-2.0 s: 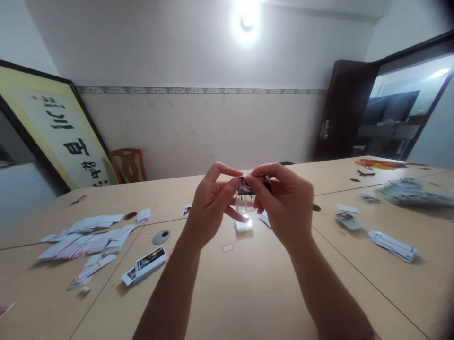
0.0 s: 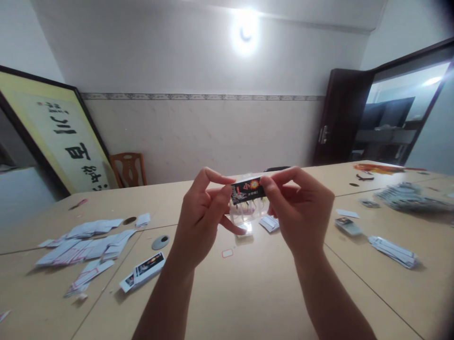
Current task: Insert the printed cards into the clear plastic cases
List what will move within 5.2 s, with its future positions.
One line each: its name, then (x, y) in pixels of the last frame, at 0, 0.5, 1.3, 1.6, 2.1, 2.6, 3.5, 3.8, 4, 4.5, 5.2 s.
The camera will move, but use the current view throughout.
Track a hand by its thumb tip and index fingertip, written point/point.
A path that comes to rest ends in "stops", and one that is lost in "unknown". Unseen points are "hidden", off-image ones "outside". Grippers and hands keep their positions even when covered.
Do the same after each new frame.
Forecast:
clear plastic case with fishing hooks: (248, 202) (248, 202) (248, 200) (246, 197) (242, 192) (239, 192) (238, 192) (238, 192) (238, 192) (236, 188) (241, 192)
black printed card: (248, 190) (248, 191) (248, 188) (246, 185) (241, 180) (240, 179) (240, 181) (240, 181) (241, 181) (241, 177) (244, 182)
left hand: (235, 185)/(231, 187) (236, 185)/(231, 189) (235, 183)/(229, 186) (232, 180)/(227, 183) (231, 178)/(224, 181) (231, 176)/(222, 180) (229, 177)/(220, 182) (229, 178)/(221, 182) (230, 178)/(222, 182) (233, 179)/(226, 182) (236, 184)/(230, 186)
right hand: (262, 179)/(268, 191) (263, 179)/(270, 193) (260, 176)/(273, 190) (258, 173)/(264, 177) (253, 179)/(261, 191) (251, 178)/(255, 188) (252, 181)/(257, 190) (252, 181)/(257, 190) (252, 181)/(258, 191) (251, 170)/(256, 183) (250, 173)/(254, 187)

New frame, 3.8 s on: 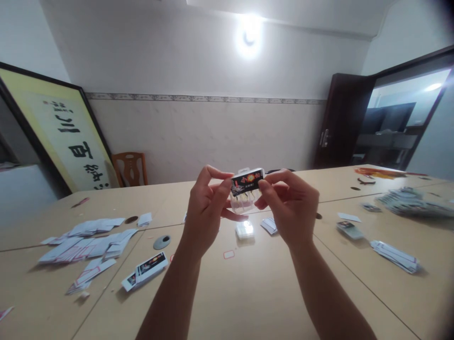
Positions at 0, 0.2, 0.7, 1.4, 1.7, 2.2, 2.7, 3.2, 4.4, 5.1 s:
left hand: (236, 178)/(227, 182) (237, 178)/(228, 182) (239, 179)/(232, 182) (242, 185)/(235, 186) (237, 177)/(230, 181) (236, 176)/(229, 180) (234, 175)/(226, 179) (236, 178)/(229, 181) (236, 177)/(229, 180) (240, 182)/(232, 185)
right hand: (258, 181)/(263, 190) (258, 182)/(263, 191) (257, 171)/(261, 184) (255, 174)/(259, 188) (253, 175)/(256, 186) (250, 178)/(254, 188) (248, 182)/(251, 192) (248, 184)/(251, 193) (258, 176)/(261, 190) (264, 177)/(266, 193)

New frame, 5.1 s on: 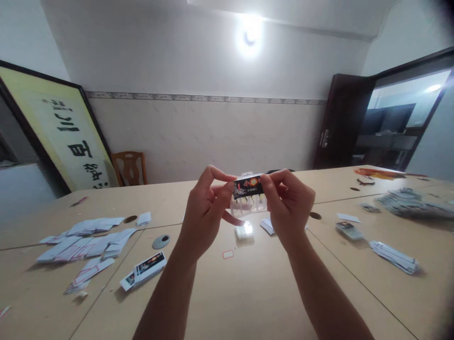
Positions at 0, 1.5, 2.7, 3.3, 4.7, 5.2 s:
clear plastic case with fishing hooks: (247, 197) (250, 199) (247, 194) (239, 190) stops
black printed card: (248, 186) (250, 188) (246, 184) (237, 181) (243, 178) (242, 177)
left hand: (239, 182)/(231, 185) (241, 185)/(234, 189) (235, 177)/(227, 181) (239, 180)/(223, 178) (237, 179)/(225, 183) (236, 175)/(225, 177)
right hand: (263, 178)/(265, 193) (266, 180)/(267, 196) (260, 172)/(262, 182) (249, 186)/(251, 177) (246, 184)/(254, 177) (243, 184)/(252, 177)

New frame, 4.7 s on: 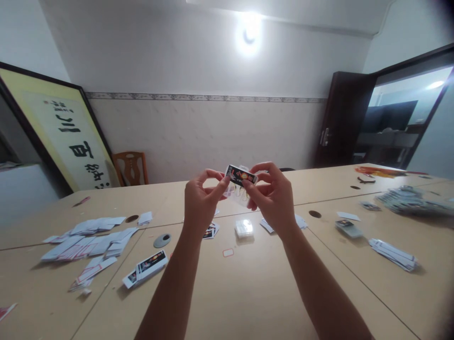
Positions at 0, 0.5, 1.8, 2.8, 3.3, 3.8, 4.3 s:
left hand: (235, 178)/(224, 182) (235, 174)/(224, 176) (232, 176)/(223, 180) (232, 179)/(223, 183) (235, 181)/(219, 185) (232, 180)/(216, 180) (226, 180)/(221, 177)
right hand: (244, 183)/(252, 175) (241, 183)/(250, 176) (241, 181)/(246, 176) (237, 184)/(244, 181) (234, 185)/(241, 182) (237, 185)/(244, 180) (238, 179)/(243, 175)

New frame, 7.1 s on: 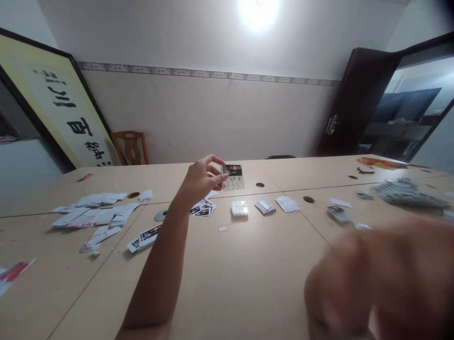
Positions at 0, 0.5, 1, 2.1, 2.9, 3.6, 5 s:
clear plastic case with fishing hooks: (233, 178) (243, 182) (326, 196) hidden (339, 211) stops
black printed card: (233, 170) (242, 175) (323, 190) hidden (336, 207) stops
black printed card: hidden hidden hidden hidden (199, 211) (201, 212) (221, 218)
left hand: (234, 175)/(226, 169) (244, 185)/(237, 176) (218, 170)/(212, 159) (145, 156)/(130, 144) (206, 212)/(203, 206) (201, 217)/(199, 211) (210, 216)/(218, 214)

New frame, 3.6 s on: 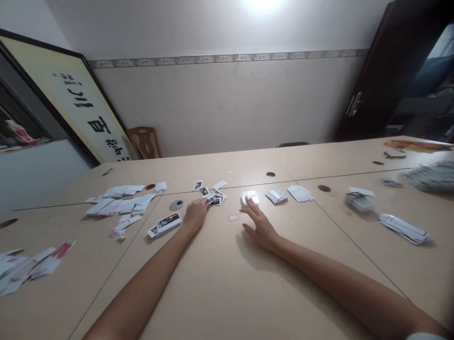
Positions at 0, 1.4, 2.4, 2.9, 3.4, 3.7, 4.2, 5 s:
black printed card: (211, 201) (230, 207) (232, 207) (234, 211) (233, 213) (232, 213) stops
left hand: (212, 205)/(209, 200) (219, 205)/(227, 203) (227, 208)/(228, 198) (229, 207)/(229, 200) (228, 204)/(227, 207) (227, 204)/(227, 206) (229, 206)/(228, 208) (229, 207)/(228, 209)
right hand: (246, 224)/(239, 213) (233, 207)/(235, 202) (234, 206)/(239, 203) (236, 203)/(238, 203) (234, 204)/(236, 205) (234, 206)/(234, 204) (233, 209)/(228, 207) (233, 208)/(228, 210)

